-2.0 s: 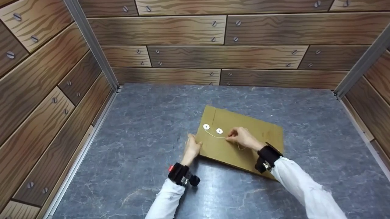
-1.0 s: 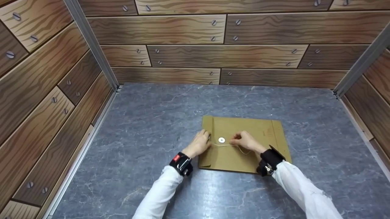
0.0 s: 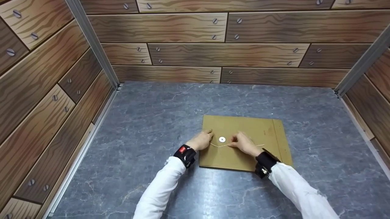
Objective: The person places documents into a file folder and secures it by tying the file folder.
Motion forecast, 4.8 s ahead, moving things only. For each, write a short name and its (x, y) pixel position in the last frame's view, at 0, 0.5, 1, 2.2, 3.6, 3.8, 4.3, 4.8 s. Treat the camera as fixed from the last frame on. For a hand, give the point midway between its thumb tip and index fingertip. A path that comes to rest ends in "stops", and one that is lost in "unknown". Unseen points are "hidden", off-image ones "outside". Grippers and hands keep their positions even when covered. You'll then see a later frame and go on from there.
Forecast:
right hand: (234, 146) (239, 146) (241, 146) (241, 136) (219, 121) (221, 119) (230, 133) (231, 138)

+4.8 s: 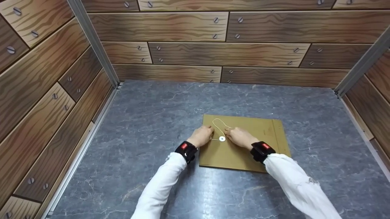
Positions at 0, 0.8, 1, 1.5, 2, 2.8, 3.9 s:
left hand: (216, 136) (217, 126) (218, 125) (216, 125) (211, 131) (209, 131) (208, 140)
right hand: (231, 138) (231, 138) (232, 138) (231, 138) (231, 138) (221, 139) (220, 137)

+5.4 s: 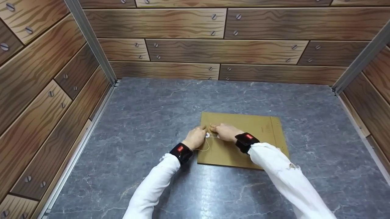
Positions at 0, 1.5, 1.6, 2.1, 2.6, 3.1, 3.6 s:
left hand: (210, 135) (210, 136) (210, 136) (210, 135) (213, 147) (216, 151) (216, 151)
right hand: (219, 134) (223, 144) (224, 145) (227, 149) (227, 149) (236, 141) (244, 132)

